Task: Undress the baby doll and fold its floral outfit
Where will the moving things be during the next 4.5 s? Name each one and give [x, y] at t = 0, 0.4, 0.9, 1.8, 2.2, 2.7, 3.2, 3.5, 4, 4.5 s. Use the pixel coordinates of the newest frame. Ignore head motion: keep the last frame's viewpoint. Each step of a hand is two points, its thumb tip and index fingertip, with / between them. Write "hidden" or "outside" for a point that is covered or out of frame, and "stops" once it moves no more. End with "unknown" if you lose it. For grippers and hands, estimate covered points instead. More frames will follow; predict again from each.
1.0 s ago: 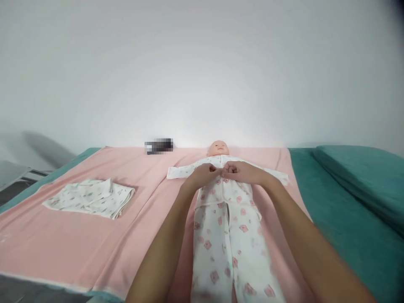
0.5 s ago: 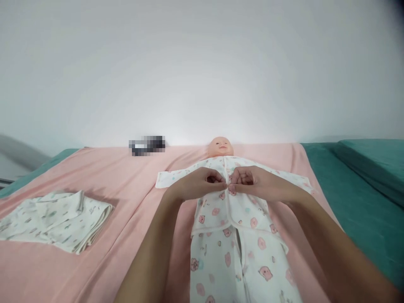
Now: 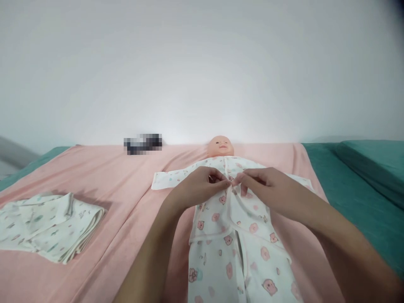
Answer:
pink floral baby shirt: [230, 199] [230, 197] [230, 197] [230, 195] [231, 198] [231, 197] [231, 198] [235, 198] [296, 205] [298, 219]
pink floral baby pants: [240, 271] [240, 271] [240, 271] [240, 271] [240, 271] [240, 271] [240, 271] [240, 271] [240, 271] [232, 255]
left hand: [234, 183]/[226, 192] [230, 172]/[226, 176] [228, 170]/[226, 175] [225, 161]/[224, 163] [226, 161]/[225, 163] [225, 161]/[224, 163] [223, 173]/[222, 166] [229, 254]/[224, 236] [147, 207]/[157, 216] [222, 181]/[208, 173]
right hand: [236, 176]/[242, 192] [228, 177]/[231, 174] [230, 173]/[234, 177] [228, 161]/[231, 162] [227, 162]/[230, 163] [228, 161]/[232, 165] [243, 166]/[244, 165] [265, 247]/[264, 238] [334, 220]/[329, 231] unknown

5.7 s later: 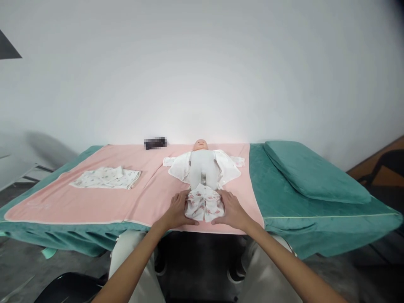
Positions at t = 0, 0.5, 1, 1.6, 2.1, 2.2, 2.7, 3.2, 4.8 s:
pink floral baby pants: [204, 204] [207, 216] [210, 175] [209, 188] [211, 191] [217, 189] [228, 189] [226, 184] [129, 186]
left hand: [198, 225]/[192, 194] [185, 209]/[183, 206] [195, 149]/[186, 149] [192, 153]/[184, 156] [229, 133]/[221, 141] [231, 134]/[226, 140] [240, 138]/[232, 139] [235, 128]/[237, 132] [94, 151]/[91, 154]
right hand: [213, 223]/[215, 194] [225, 211]/[222, 208] [232, 150]/[235, 149] [250, 160]/[229, 165] [235, 167]/[230, 159] [237, 159]/[235, 151] [244, 159]/[243, 151] [229, 143]/[242, 138] [150, 212]/[155, 212]

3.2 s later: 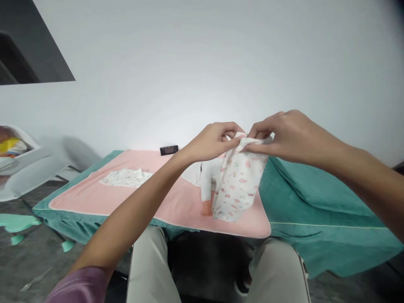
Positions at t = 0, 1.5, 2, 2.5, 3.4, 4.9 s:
pink floral baby shirt: [193, 173] [193, 173] [193, 173] [193, 173] [219, 160] [225, 173]
pink floral baby pants: [239, 177] [154, 183] [119, 205] [124, 206] [112, 204] [112, 204]
left hand: [246, 139]/[247, 142] [132, 152]/[128, 155] unknown
right hand: [242, 148]/[250, 146] [172, 204]/[174, 206] [139, 202]/[140, 198] [145, 215]/[143, 201] [198, 167]/[200, 163] [229, 169]/[230, 164]

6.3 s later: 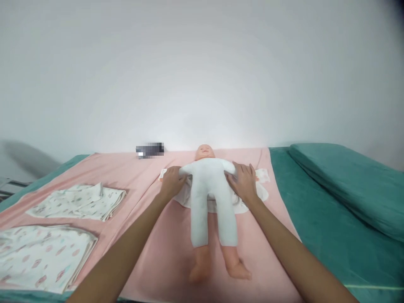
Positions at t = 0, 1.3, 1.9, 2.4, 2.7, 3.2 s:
baby doll: [210, 182] [392, 180] stops
pink floral baby shirt: [215, 199] [215, 199] [210, 187] [213, 189] [220, 224] [223, 246]
left hand: [186, 174]/[182, 169] [198, 222]/[195, 213] [184, 182]/[185, 184] [185, 205]/[186, 201] [174, 261]/[178, 248] [222, 216]/[217, 210]

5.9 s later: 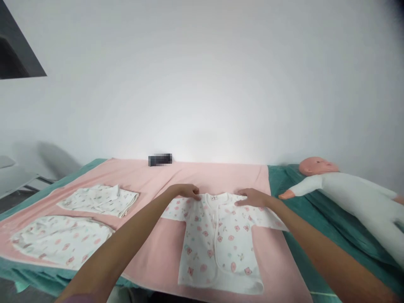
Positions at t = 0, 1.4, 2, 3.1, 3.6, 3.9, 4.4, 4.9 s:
pink floral baby shirt: [219, 237] [220, 237] [218, 232] [220, 235] [220, 234] [221, 235] [221, 234] [234, 237]
left hand: [200, 200]/[196, 198] [212, 216]/[211, 211] [211, 209]/[215, 206] [167, 200]/[159, 202] [166, 199]/[162, 201] [182, 199]/[179, 195] [202, 201]/[195, 200] [214, 187]/[198, 200]
right hand: [236, 204]/[240, 198] [263, 291]/[260, 285] [214, 252]/[229, 262] [286, 212]/[293, 224] [291, 204]/[291, 204] [252, 203]/[252, 196] [227, 197]/[229, 196] [249, 186]/[262, 207]

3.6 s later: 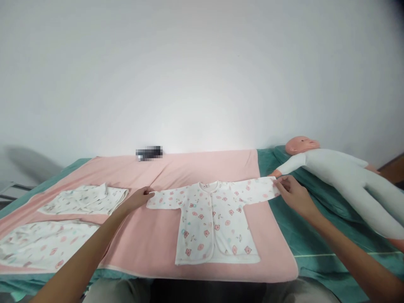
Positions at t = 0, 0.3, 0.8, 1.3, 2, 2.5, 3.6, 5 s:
pink floral baby shirt: [213, 220] [214, 221] [214, 220] [218, 221] hidden hidden outside hidden
left hand: [156, 193]/[153, 196] [174, 191]/[170, 188] [194, 191]/[187, 191] [195, 173]/[181, 189] unknown
right hand: [278, 184]/[278, 184] [242, 187]/[242, 180] [218, 184]/[220, 183] [231, 168]/[246, 188] unknown

